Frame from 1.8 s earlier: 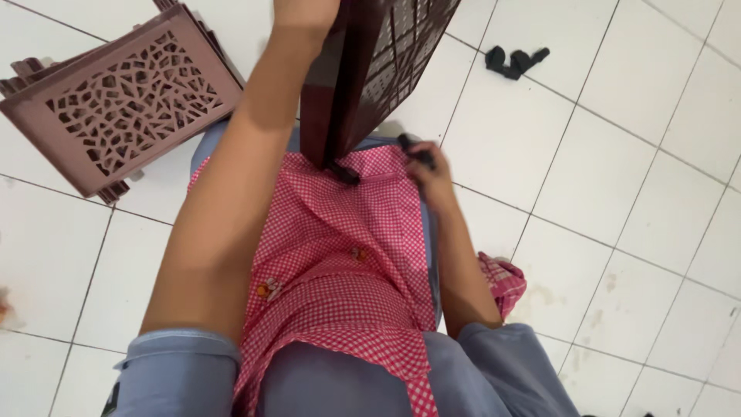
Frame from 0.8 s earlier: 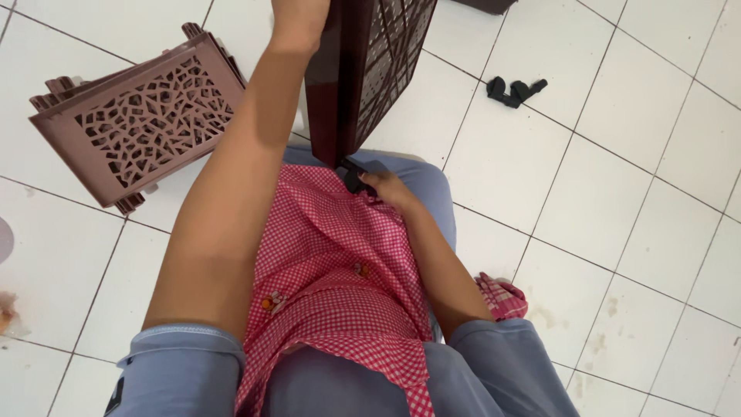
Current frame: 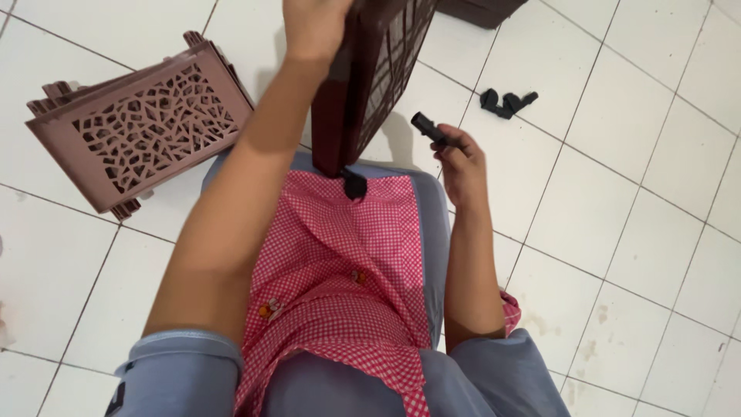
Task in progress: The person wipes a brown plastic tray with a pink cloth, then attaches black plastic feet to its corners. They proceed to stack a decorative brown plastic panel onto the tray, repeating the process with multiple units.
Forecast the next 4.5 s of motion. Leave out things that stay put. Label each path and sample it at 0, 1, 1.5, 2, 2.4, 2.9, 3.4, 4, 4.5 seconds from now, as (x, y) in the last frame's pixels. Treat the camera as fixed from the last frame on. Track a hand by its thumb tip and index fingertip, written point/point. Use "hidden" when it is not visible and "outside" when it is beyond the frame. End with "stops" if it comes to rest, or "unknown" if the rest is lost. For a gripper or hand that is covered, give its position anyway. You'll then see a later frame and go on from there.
dark brown perforated plastic tray: (368, 70) (414, 69) (418, 74) (409, 67) (438, 76) (400, 80) (440, 79) (393, 72) (402, 68)
black plastic caster wheel: (354, 184) (345, 209) (348, 214) (347, 214) (348, 205) (316, 176) (336, 171) (372, 166) (356, 146)
black plastic caster wheel: (435, 132) (399, 174) (394, 182) (375, 174) (434, 207) (476, 185) (440, 181) (449, 104) (442, 120)
left hand: outside (380, 58)/(391, 83) (388, 70)/(392, 98) (374, 74)/(380, 97) (431, 156)/(413, 139) (481, 162)/(444, 140) (427, 144)/(414, 115) (401, 57)/(408, 34) unknown
right hand: (442, 150)/(438, 130) (383, 165)/(397, 141) (380, 167)/(392, 150) (360, 164)/(374, 146) (422, 204)/(438, 184) (467, 189)/(479, 167) (438, 169)/(428, 176) (411, 175)/(407, 145) (365, 166)/(366, 134)

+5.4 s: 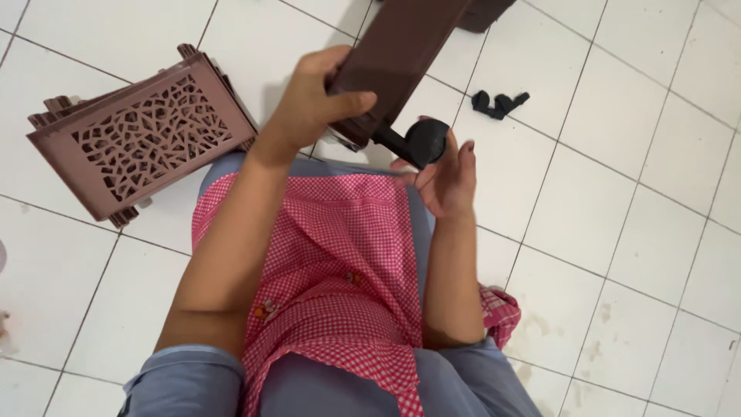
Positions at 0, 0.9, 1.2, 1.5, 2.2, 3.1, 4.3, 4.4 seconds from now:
dark brown perforated plastic tray: (396, 58) (408, 79) (381, 87) (371, 101) (398, 127) (371, 100) (344, 98) (347, 98)
black plastic caster wheel: (419, 142) (410, 171) (411, 174) (405, 184) (397, 227) (399, 185) (307, 67) (332, 72)
left hand: (368, 99)/(373, 73) (366, 138)/(367, 115) (354, 138)/(371, 136) (370, 130)/(368, 129) (373, 165)/(380, 165) (358, 109)/(364, 118) (246, 66)/(287, 53) (260, 72)/(304, 62)
right hand: (461, 149)/(420, 132) (387, 169)/(384, 171) (394, 177)/(389, 180) (393, 186)/(390, 199) (378, 238)/(384, 235) (404, 166)/(386, 172) (441, 178)/(455, 154) (426, 174)/(452, 147)

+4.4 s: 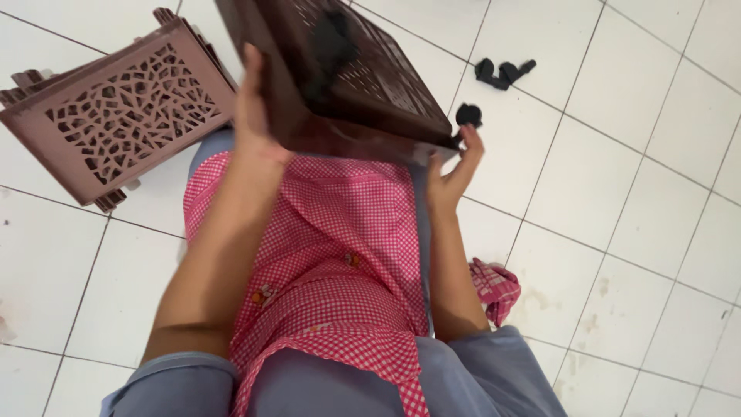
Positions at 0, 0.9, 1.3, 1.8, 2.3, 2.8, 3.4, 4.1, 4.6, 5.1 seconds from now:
dark brown perforated plastic tray: (347, 75) (340, 105) (345, 113) (332, 118) (329, 112) (343, 96) (365, 102) (374, 105) (376, 102) (386, 111)
black plastic caster wheel: (468, 118) (460, 103) (455, 94) (428, 100) (427, 97) (426, 41) (445, 37) (462, 59) stops
black plastic caster wheel: (330, 46) (454, 100) (457, 122) (447, 121) (446, 116) (422, 149) hidden hidden hidden hidden
left hand: (249, 48)/(298, 35) (411, 208)/(451, 132) (423, 200)/(448, 156) (416, 202)/(442, 155) (413, 205)/(442, 160) (404, 214)/(409, 175) (478, 179)/(468, 172) (462, 207)/(452, 204) (458, 203)/(449, 201) (425, 179)/(429, 172)
right hand: (433, 157)/(461, 128) (409, 188)/(457, 148) (450, 200)/(462, 164) (431, 183)/(455, 162) (450, 176)/(460, 151) (415, 165)/(423, 143) (422, 176)/(418, 163) (415, 195)/(412, 176) (405, 197)/(417, 173) (415, 180)/(414, 174)

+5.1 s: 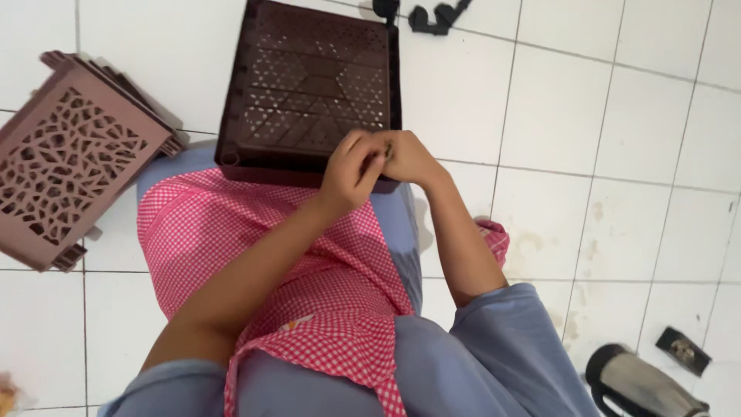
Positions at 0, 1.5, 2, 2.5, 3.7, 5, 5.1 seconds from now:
dark brown perforated plastic tray: (315, 93) (295, 13) (299, 9) (302, 16) (224, 23) (269, 56) (276, 58)
black plastic caster wheel: (386, 8) (415, 6) (421, 1) (422, 9) hidden (431, 81) (430, 90)
left hand: (376, 158)/(378, 149) (291, 105)/(256, 99) (295, 109)/(258, 101) (262, 94)/(258, 112) (256, 77)/(234, 59) (51, 9)/outside (81, 12)/outside
right hand: (371, 157)/(369, 149) (272, 111)/(280, 109) (272, 112)/(281, 110) (268, 113)/(272, 110) (309, 70)/(307, 75) (427, 131)/(420, 99) (426, 117)/(422, 101)

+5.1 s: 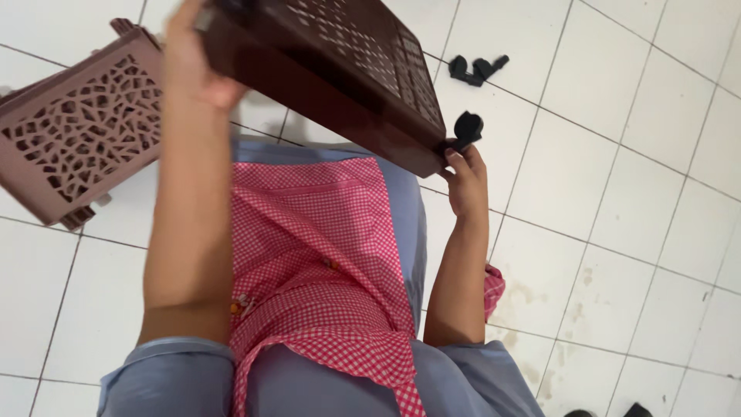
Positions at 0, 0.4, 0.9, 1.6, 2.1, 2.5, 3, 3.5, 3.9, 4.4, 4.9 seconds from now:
dark brown perforated plastic tray: (342, 70) (348, 70) (388, 41) (361, 55) (374, 62) (375, 63) (378, 59) (380, 60) (376, 61) stops
black plastic caster wheel: (467, 129) (445, 136) (448, 128) (450, 119) (461, 109) (460, 109) (466, 103) stops
black plastic caster wheel: hidden (338, 10) (408, 117) (337, 104) hidden hidden hidden hidden hidden hidden (321, 126)
left hand: outside (291, 43)/(307, 35) (370, 133)/(352, 70) (324, 116)/(323, 103) (295, 106)/(316, 107) (332, 120)/(290, 123) (335, 134)/(306, 119) (332, 137)/(309, 125) (333, 138)/(313, 123) (324, 118)/(320, 116) (302, 116)/(323, 124)
right hand: (450, 154)/(448, 140) (452, 140)/(473, 134) (420, 121)/(412, 103) (334, 90)/(332, 98) (300, 104)/(306, 108) (307, 117)/(316, 120) (312, 120)/(314, 103) (309, 124)/(314, 107) (311, 124)/(313, 109) (313, 117)/(314, 107) (314, 133)/(323, 117)

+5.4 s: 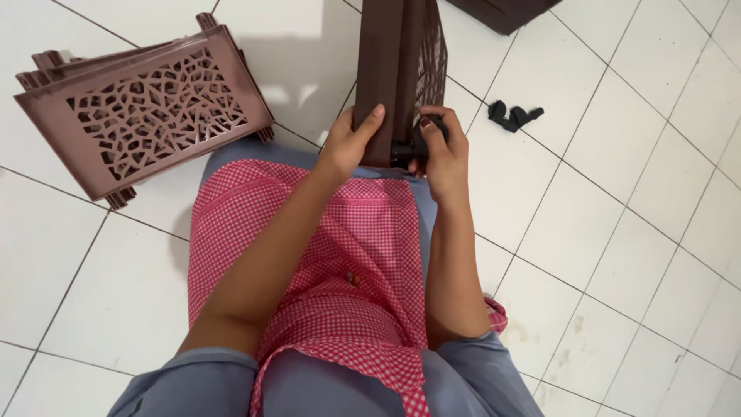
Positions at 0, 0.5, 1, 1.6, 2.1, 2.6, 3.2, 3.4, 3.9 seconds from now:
dark brown perforated plastic tray: (399, 75) (384, 92) (361, 86) (400, 79) (412, 75) (415, 81) (400, 90) (398, 89) (391, 102)
black plastic caster wheel: (482, 152) (455, 149) (459, 70) (485, 42) (495, 37) (483, 34) (454, 51) (450, 49) (424, 49)
black plastic caster wheel: (426, 137) (422, 167) (427, 164) (450, 191) (461, 186) (465, 194) (442, 211) stops
black plastic caster wheel: (499, 115) (499, 115) (499, 115) (477, 119) (478, 134) (466, 125) (441, 139) (440, 148) (450, 155)
left hand: (379, 107)/(381, 113) (356, 51)/(343, 56) (272, 72)/(290, 60) (297, 108)/(317, 100) (327, 98)/(341, 92) (371, 113)/(370, 107) (380, 126)/(374, 116) (379, 126)/(373, 117) (381, 123)/(400, 118)
right hand: (430, 126)/(422, 116) (417, 158)/(414, 150) (472, 138)/(449, 130) (469, 128)/(491, 109) (478, 136)/(481, 130) (468, 152)/(482, 97) (440, 158)/(442, 133) (436, 165)/(436, 142) (428, 169)/(436, 161)

